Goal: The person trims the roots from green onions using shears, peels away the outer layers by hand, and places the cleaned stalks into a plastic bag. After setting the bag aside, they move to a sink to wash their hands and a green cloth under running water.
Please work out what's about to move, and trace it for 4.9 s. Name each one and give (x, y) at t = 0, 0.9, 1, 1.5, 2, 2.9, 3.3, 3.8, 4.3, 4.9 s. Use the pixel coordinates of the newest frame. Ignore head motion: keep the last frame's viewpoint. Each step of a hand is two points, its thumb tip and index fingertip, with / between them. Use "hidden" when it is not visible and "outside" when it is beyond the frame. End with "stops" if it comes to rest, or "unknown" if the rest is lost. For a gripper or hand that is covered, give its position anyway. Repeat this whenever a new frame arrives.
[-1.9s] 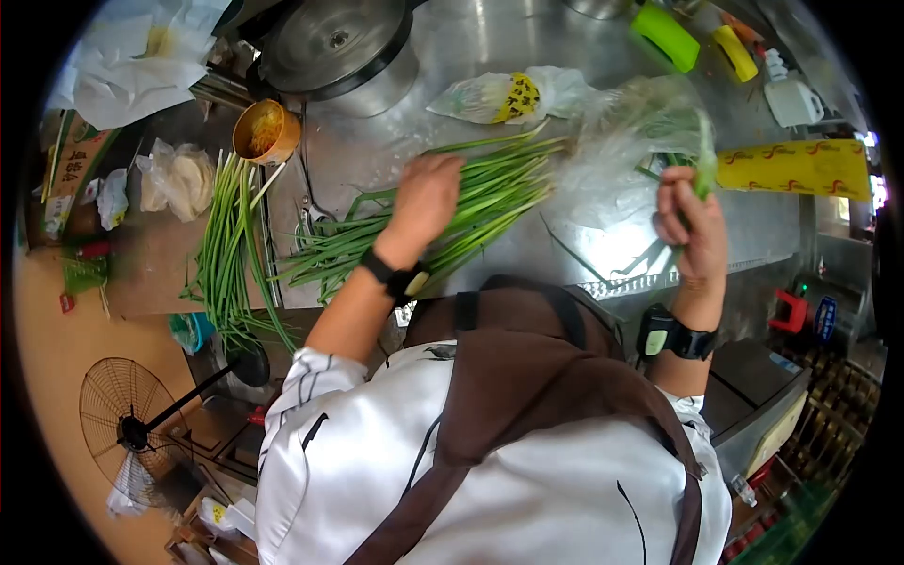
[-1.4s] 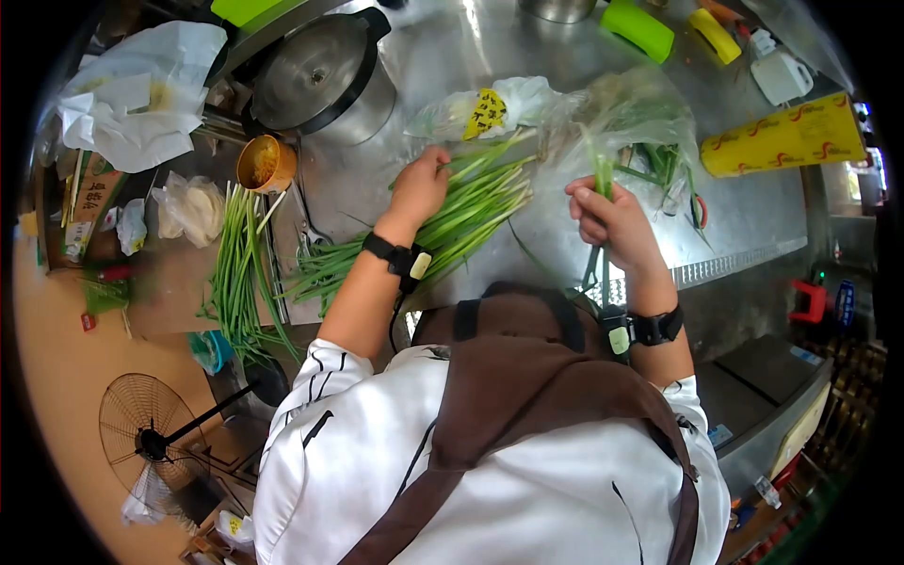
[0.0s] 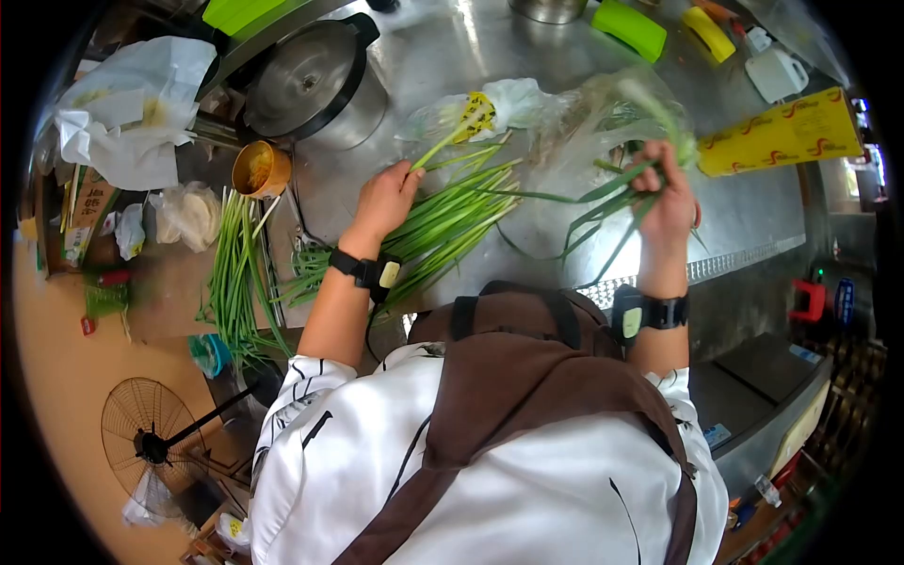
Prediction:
bunch of peeled green onions: (410, 172) (423, 166) (430, 166) (421, 182) (405, 172) (413, 167) (339, 212) (481, 192) (513, 211) (490, 176)
handful of green onion outer leaves: (638, 181) (589, 201) (559, 196) (574, 181) (557, 194) (529, 182) (709, 189) (654, 216) (628, 186) (689, 196)
left hand: (423, 174)/(415, 173) (440, 168)/(441, 170) (444, 170)/(447, 170) (437, 188)/(438, 187) (425, 164)/(425, 161) (432, 156)/(436, 156) (355, 199)/(354, 203) (501, 194)/(498, 200) (528, 217)/(519, 221) (531, 185)/(509, 167)
right hand: (674, 147)/(662, 141) (565, 185)/(556, 178) (532, 171)/(523, 161) (565, 120)/(557, 132) (539, 131)/(532, 137) (513, 107)/(506, 121) (805, 154)/(795, 159) (650, 171)/(649, 177) (606, 146)/(604, 156) (730, 152)/(725, 162)

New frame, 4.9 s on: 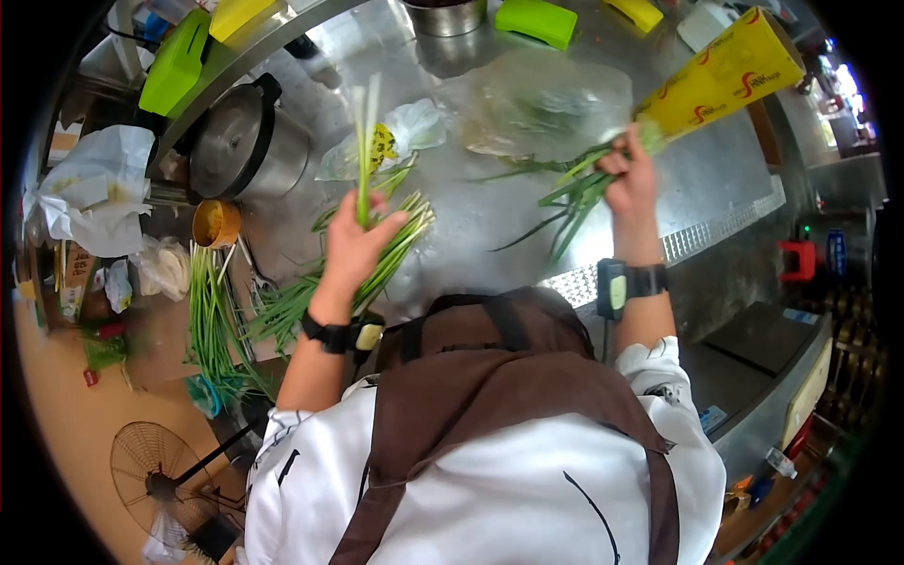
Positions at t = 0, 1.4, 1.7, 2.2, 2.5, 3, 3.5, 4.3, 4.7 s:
clear plastic bag: (548, 107) (500, 90) (501, 113) (515, 116) (514, 119) (505, 126) (488, 137) stops
bunch of peeled green onions: (363, 209) (415, 189) (402, 193) (406, 193) (411, 196) (240, 278) (260, 263) (299, 245) (292, 249)
handful of green onion outer leaves: (590, 181) (531, 102) (534, 126) (544, 126) (544, 126) hidden hidden hidden hidden
left hand: (400, 209)/(383, 196) (432, 199)/(434, 193) (425, 195)/(421, 187) (430, 189)/(426, 178) (437, 187)/(431, 178) (253, 261)/(254, 249) (268, 256)/(270, 256) (311, 244)/(313, 240) (304, 248)/(310, 249)
right hand: (633, 122)/(628, 134) (567, 12)/(558, 5) (533, 113)/(542, 88) (600, 168)/(634, 135) (594, 182)/(607, 170) (531, 134)/(543, 144) (374, 223)/(370, 219) (335, 196)/(347, 167) (335, 206)/(341, 212)

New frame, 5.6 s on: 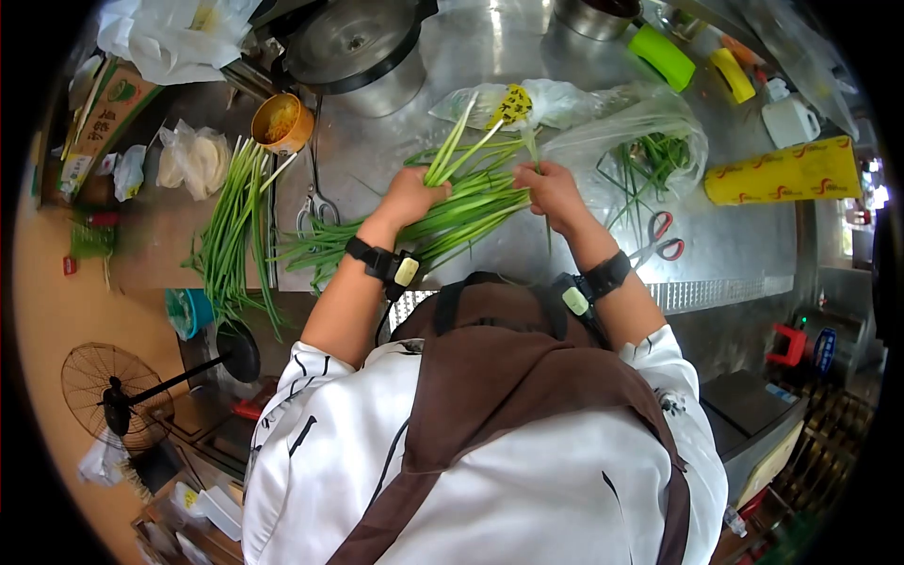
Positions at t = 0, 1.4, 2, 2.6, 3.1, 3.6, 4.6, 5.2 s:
bunch of peeled green onions: (435, 175) (434, 178) (446, 167) (440, 160) (441, 177) (396, 170) (431, 155) (386, 168)
handful of green onion outer leaves: (538, 177) (592, 184) (568, 181) (542, 184) (508, 188) (558, 166) (492, 152) (612, 144)
left hand: (449, 186)/(443, 181) (446, 187)/(434, 179) (454, 183)/(448, 168) (448, 171)/(441, 160) (452, 190)/(446, 176) (415, 185)/(412, 172) (460, 168)/(457, 154) (413, 175)/(411, 172)
right hand: (517, 167)/(518, 169) (609, 134)/(596, 137) (562, 152)/(549, 157) (525, 169)/(517, 171) (475, 162)/(477, 170) (533, 133)/(528, 145) (486, 155)/(474, 144) (636, 119)/(628, 108)

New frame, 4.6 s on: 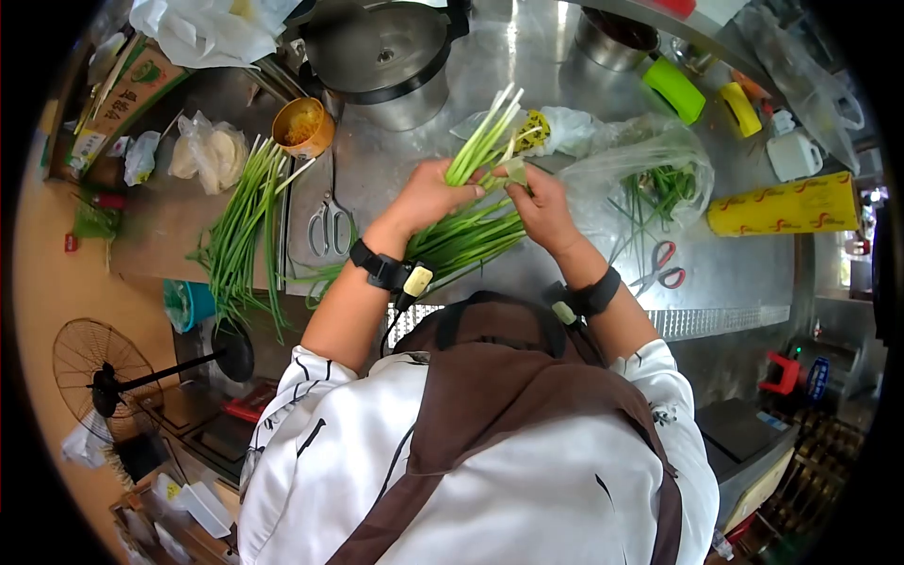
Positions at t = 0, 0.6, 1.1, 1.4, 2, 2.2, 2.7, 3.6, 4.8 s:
bunch of peeled green onions: (456, 174) (411, 183) (444, 192) (468, 203) (476, 195) (466, 203) (480, 219) (476, 201) (492, 207)
handful of green onion outer leaves: (516, 177) (627, 176) (663, 229) (590, 232) (537, 217) (560, 222) (629, 212) (550, 219) (641, 220)
left hand: (483, 189)/(480, 176) (438, 192)/(435, 189) (460, 209)/(453, 193) (476, 217)/(467, 203) (485, 214)/(484, 199) (474, 220)/(475, 208) (484, 233)/(480, 215) (496, 218)/(491, 203) (493, 222)/(486, 208)
right hand: (510, 179)/(499, 168) (651, 153)/(644, 143) (684, 193)/(669, 188) (577, 195)/(575, 197) (509, 194)/(510, 196) (540, 185)/(538, 190) (642, 178)/(629, 180) (522, 199)/(522, 204) (655, 187)/(649, 190)

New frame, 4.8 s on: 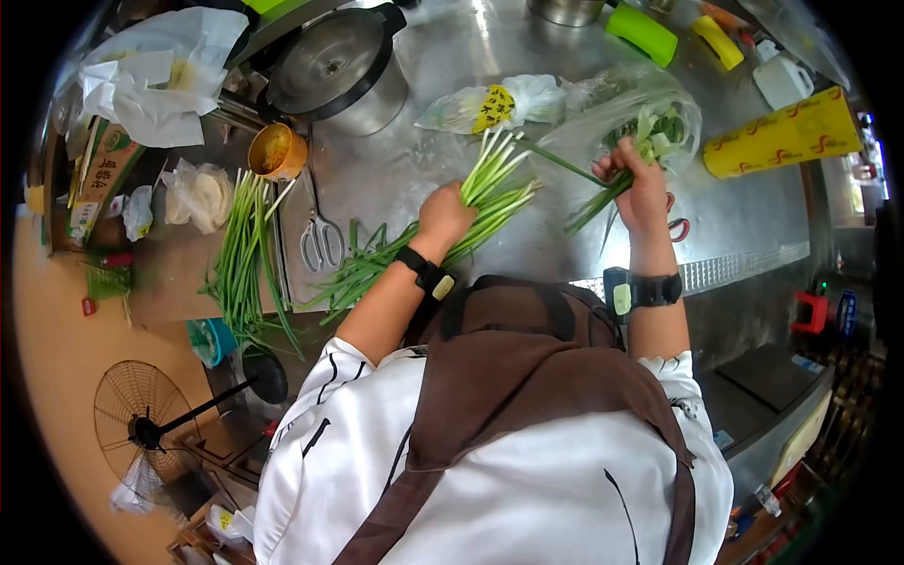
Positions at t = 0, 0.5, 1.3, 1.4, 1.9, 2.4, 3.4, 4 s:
bunch of peeled green onions: (469, 192) (417, 181) (390, 168) (398, 169) (413, 172) (350, 194) (474, 173) (540, 149)
handful of green onion outer leaves: (621, 177) (532, 174) (567, 178) (550, 175) (475, 164) (594, 144) (715, 147) (649, 152)
left hand: (473, 207)/(464, 194) (447, 191)/(437, 183) (409, 161)/(416, 159) (416, 166)/(420, 162) (438, 176)/(437, 167) (373, 197)/(378, 191) (496, 191)/(491, 180) (560, 163)/(554, 159)
right hand: (630, 138)/(625, 142) (501, 175)/(498, 170) (554, 132)/(547, 135) (529, 146)/(525, 145) (457, 165)/(457, 156) (613, 93)/(602, 97) (766, 153)/(763, 149) (623, 169)/(626, 171)

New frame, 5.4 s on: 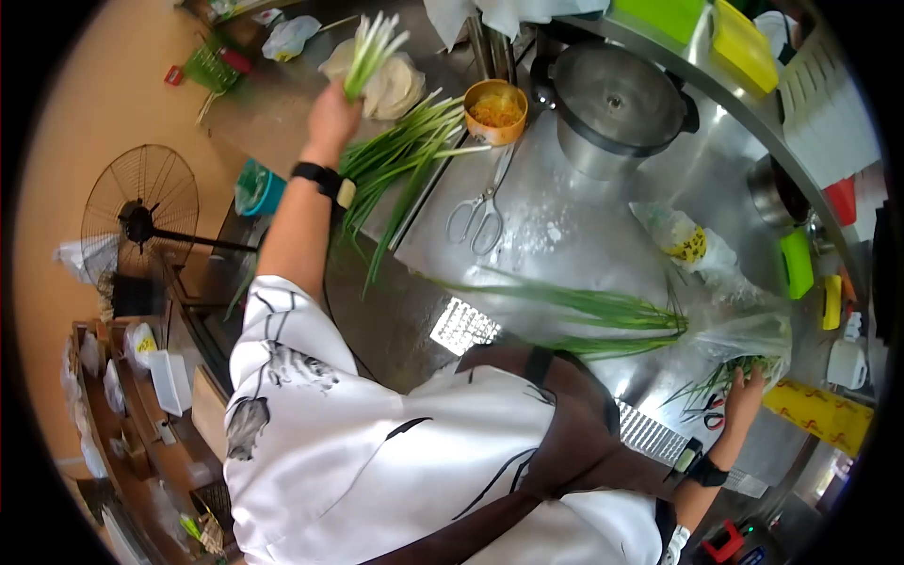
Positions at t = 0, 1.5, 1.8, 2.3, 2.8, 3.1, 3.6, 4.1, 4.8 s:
bunch of green onions: (600, 314) (601, 314) (597, 297) (604, 297) (599, 288) (571, 261) (601, 279) (593, 282) (597, 288)
handful of green onion outer leaves: (734, 373) (778, 376) stops
thin green onion peelings: hidden hidden (697, 347) (672, 354) (714, 348) (736, 355) (693, 376) (657, 351) (685, 355)
left hand: (364, 94)/(350, 85) (657, 348)/(650, 343) (659, 315)/(658, 319) (661, 317)/(658, 316) (655, 319)/(652, 313) (628, 300)/(624, 293) (658, 321)/(664, 305) (653, 318)/(648, 314) (655, 336)/(652, 325)
right hand: (741, 369)/(754, 364) (681, 354)/(673, 347) (691, 346)/(685, 346) (693, 333)/(687, 324) (726, 325)/(711, 336) (744, 346)/(726, 349) (701, 360)/(692, 363) (665, 306)/(665, 308) (683, 332)/(679, 331)

